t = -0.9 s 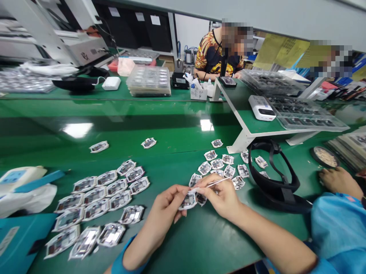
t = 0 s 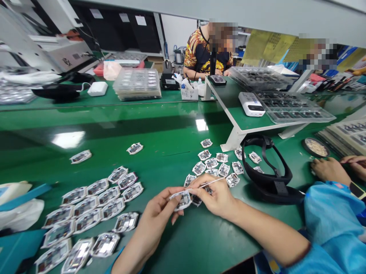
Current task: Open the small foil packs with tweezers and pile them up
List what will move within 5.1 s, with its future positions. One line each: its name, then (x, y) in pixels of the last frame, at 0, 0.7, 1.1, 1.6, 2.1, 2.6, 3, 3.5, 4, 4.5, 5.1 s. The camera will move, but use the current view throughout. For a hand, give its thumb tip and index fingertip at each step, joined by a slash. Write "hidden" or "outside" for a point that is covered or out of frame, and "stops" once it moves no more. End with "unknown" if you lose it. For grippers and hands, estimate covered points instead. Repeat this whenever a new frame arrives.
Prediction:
metal tweezers: (209, 183) (210, 185) (211, 183) (211, 185) (213, 184) (213, 169) (209, 172) (205, 206) (204, 179) (206, 176) (207, 182)
small white and silver pack: (181, 200) (181, 198) (184, 193) (153, 143) (143, 145) stops
small white and silver pack: (135, 148) (135, 148) (135, 148) (135, 148) (118, 146) (178, 193) (177, 196) (177, 197) (178, 195) (176, 197) (174, 198)
left hand: (185, 193)/(186, 191) (185, 192)/(187, 189) (192, 197)/(188, 188) (165, 146)/(158, 141) (138, 147)/(127, 149) (189, 196)/(187, 180) (191, 201)/(188, 183) (194, 203)/(190, 185) (183, 189)/(189, 183) stops
right hand: (191, 189)/(190, 191) (190, 191)/(189, 191) (193, 187)/(190, 187) (193, 188)/(191, 187) (195, 186)/(193, 184) (199, 173)/(199, 172) (195, 175)/(196, 175) (184, 207)/(180, 209) (194, 182)/(193, 182) (192, 182)/(193, 183) (190, 188)/(190, 189)

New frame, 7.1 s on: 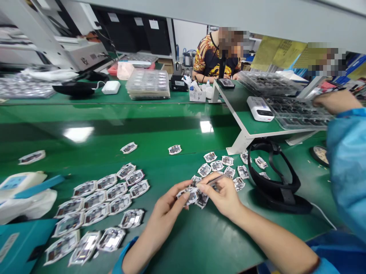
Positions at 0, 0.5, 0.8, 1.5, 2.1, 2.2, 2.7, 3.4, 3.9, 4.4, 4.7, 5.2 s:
metal tweezers: (212, 182) (212, 183) (212, 181) (212, 179) (211, 179) (211, 179) (212, 183) (217, 177) (212, 182) (218, 199) (219, 200) (215, 187)
small white and silver pack: (188, 195) (186, 195) (189, 194) (190, 196) (191, 196) (191, 197) (190, 199) (189, 196) (189, 200) (186, 201) stops
left hand: (190, 193)/(193, 185) (189, 189)/(190, 185) (187, 187)/(192, 185) (187, 192)/(194, 187) (191, 198)/(196, 187) (191, 198)/(196, 187) (189, 200)/(195, 189) (186, 188)/(193, 188) (189, 190)/(193, 194) (189, 189)/(190, 193) (188, 191)/(191, 194) (189, 192)/(192, 197)
right hand: (199, 185)/(199, 186) (197, 187)/(197, 187) (199, 184)/(199, 186) (198, 183)/(199, 184) (199, 183)/(200, 185) (199, 183)/(200, 185) (198, 188)/(198, 188) (202, 182)/(201, 180) (198, 186)/(199, 187) (197, 201)/(194, 202) (196, 202)/(194, 205) (197, 193)/(196, 194)

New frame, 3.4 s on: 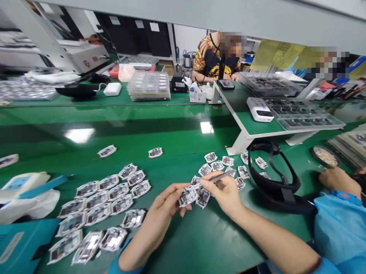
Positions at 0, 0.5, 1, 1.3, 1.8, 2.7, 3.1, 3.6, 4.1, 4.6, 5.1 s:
metal tweezers: (217, 177) (212, 182) (219, 199) (219, 200) (215, 187) (214, 187) (212, 181) (217, 179) (213, 184) (215, 188) (213, 181)
small white and silver pack: (189, 196) (190, 199) (187, 201) (186, 203) (188, 203) (187, 202) (188, 200) (188, 198) (187, 199) (187, 199) (189, 196)
left hand: (186, 187)/(193, 188) (190, 190)/(193, 193) (189, 189)/(191, 193) (189, 191)/(192, 194) (190, 192)/(193, 197) (194, 191)/(192, 198) (188, 191)/(194, 192) (191, 191)/(193, 192) (190, 192)/(194, 192) (191, 193)/(195, 191) (198, 203)/(192, 192)
right hand: (202, 182)/(202, 180) (198, 186)/(199, 186) (198, 200)/(194, 202) (197, 202)/(194, 205) (197, 193)/(196, 194) (197, 193)/(196, 193) (203, 183)/(203, 183) (204, 183)/(205, 183) (201, 189)/(201, 188) (199, 193)/(197, 191) (201, 185)/(202, 184)

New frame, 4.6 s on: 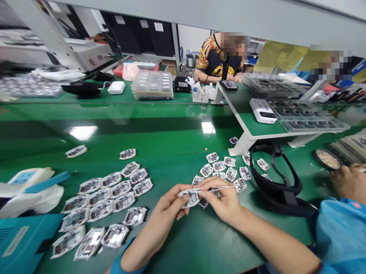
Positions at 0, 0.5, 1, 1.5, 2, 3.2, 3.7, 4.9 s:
metal tweezers: (217, 188) (215, 181) (215, 181) (216, 180) (215, 181) (212, 180) (220, 197) (213, 179)
left hand: (193, 192)/(197, 191) (200, 203)/(194, 191) (199, 201)/(194, 191) (202, 201)/(193, 183) (194, 193)/(195, 188) (195, 192)/(195, 189) (193, 191)/(189, 192) (192, 198)/(193, 191)
right hand: (201, 193)/(199, 191) (204, 184)/(204, 184) (205, 184)/(204, 184) (206, 182)/(205, 181) (204, 183)/(204, 183) (205, 181)/(204, 183) (201, 199)/(197, 201) (203, 183)/(203, 185)

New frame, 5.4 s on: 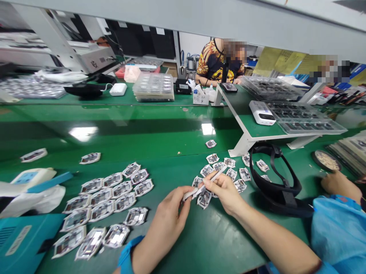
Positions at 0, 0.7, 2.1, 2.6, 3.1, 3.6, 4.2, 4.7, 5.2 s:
metal tweezers: (213, 179) (213, 180) (220, 178) (214, 180) (213, 180) (210, 182) (213, 182) (213, 183) (221, 200)
small white and silver pack: (190, 193) (191, 191) (190, 196) (191, 192) (189, 191) (184, 189) (184, 189) (193, 198) (189, 201)
left hand: (189, 198)/(196, 192) (189, 195)/(192, 192) (193, 194)/(192, 193) (189, 194)/(191, 192) (186, 195)/(190, 191) (184, 193)/(188, 188) (182, 183)/(188, 180) (194, 187)/(196, 192) (192, 187)/(193, 193)
right hand: (204, 180)/(204, 184) (204, 183)/(203, 182) (207, 180)/(208, 180) (204, 183)/(203, 183) (204, 181)/(204, 183) (203, 181)/(203, 186) (205, 184)/(204, 184) (202, 185)/(202, 186) (200, 201)/(197, 202)

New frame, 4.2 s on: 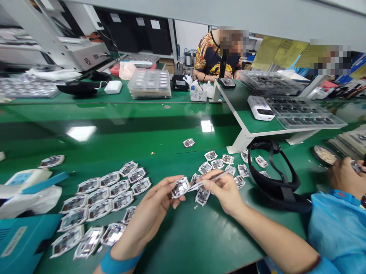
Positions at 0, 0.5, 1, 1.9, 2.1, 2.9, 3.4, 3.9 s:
metal tweezers: (209, 180) (210, 181) (218, 198) (210, 184) (210, 184) (214, 184) (216, 186) (220, 187)
small white and silver pack: (181, 187) (189, 196) (185, 199) (187, 200) (187, 200) (188, 199) (187, 196) (190, 195)
left hand: (179, 181)/(185, 178) (191, 185)/(193, 190) (189, 185)/(190, 191) (190, 187)/(193, 194) (191, 187)/(192, 195) (193, 188)/(192, 194) (190, 189)/(192, 188) (194, 193)/(195, 187)
right hand: (202, 182)/(201, 181) (199, 183)/(199, 184) (196, 199)/(193, 200) (200, 188)/(200, 188) (198, 188)/(198, 190) stops

